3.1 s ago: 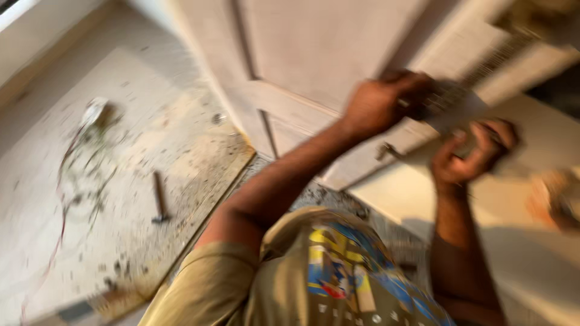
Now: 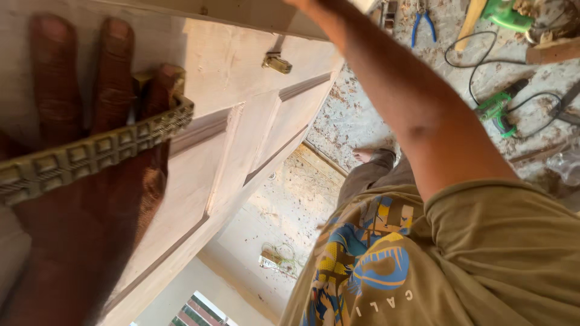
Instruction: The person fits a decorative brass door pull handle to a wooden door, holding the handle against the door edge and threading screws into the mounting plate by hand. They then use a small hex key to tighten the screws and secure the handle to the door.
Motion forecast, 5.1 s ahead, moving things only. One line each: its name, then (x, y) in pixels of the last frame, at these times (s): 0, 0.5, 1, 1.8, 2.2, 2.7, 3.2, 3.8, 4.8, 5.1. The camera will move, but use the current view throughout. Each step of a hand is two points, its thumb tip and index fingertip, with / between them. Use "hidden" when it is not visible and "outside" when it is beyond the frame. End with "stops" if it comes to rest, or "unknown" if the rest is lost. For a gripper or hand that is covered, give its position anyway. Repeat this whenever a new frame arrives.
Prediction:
left hand: (161, 122)/(155, 65) (171, 135)/(143, 78) (151, 122)/(127, 96) (105, 146)/(89, 93) (109, 142)/(91, 88) (105, 149)/(91, 95) (113, 145)/(102, 90) (114, 142)/(107, 88) (115, 139)/(105, 86) (116, 137)/(106, 85)

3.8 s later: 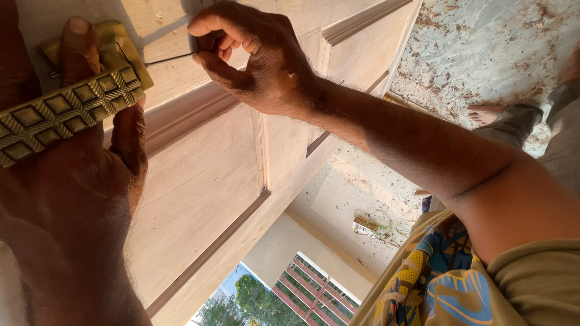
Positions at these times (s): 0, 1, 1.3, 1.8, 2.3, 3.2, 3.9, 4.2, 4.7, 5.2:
small black hex key: (172, 59) (169, 55) (167, 52) (167, 62) (219, 71) hidden (195, 91) (193, 89) (194, 84) (158, 77)
left hand: (125, 128)/(83, 70) (125, 126)/(79, 68) (126, 123)/(79, 66) (123, 129)/(77, 80) (120, 136)/(90, 102) (135, 115)/(118, 88) (135, 115)/(117, 92) (135, 114)/(117, 86) (142, 113)/(121, 84) (143, 111)/(119, 84)
right hand: (195, 58)/(193, 29) (191, 44)/(210, 72) (191, 43)/(195, 53) (202, 64)/(188, 57) (224, 55)/(216, 63) (186, 59)/(200, 67) (156, 56)/(183, 76) (158, 55)/(183, 73) (171, 58)/(195, 82) (163, 70)/(170, 67)

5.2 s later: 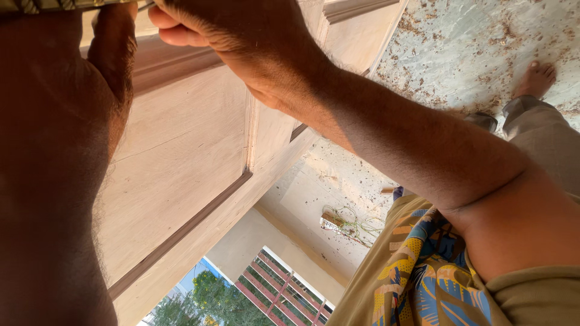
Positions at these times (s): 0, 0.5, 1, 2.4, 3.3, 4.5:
small black hex key: (146, 6) outside outside outside outside outside
left hand: (123, 45)/(94, 6) (113, 54)/outside (111, 10)/outside outside (108, 35)/outside (106, 48)/outside
right hand: outside/(160, 0) outside outside outside outside outside

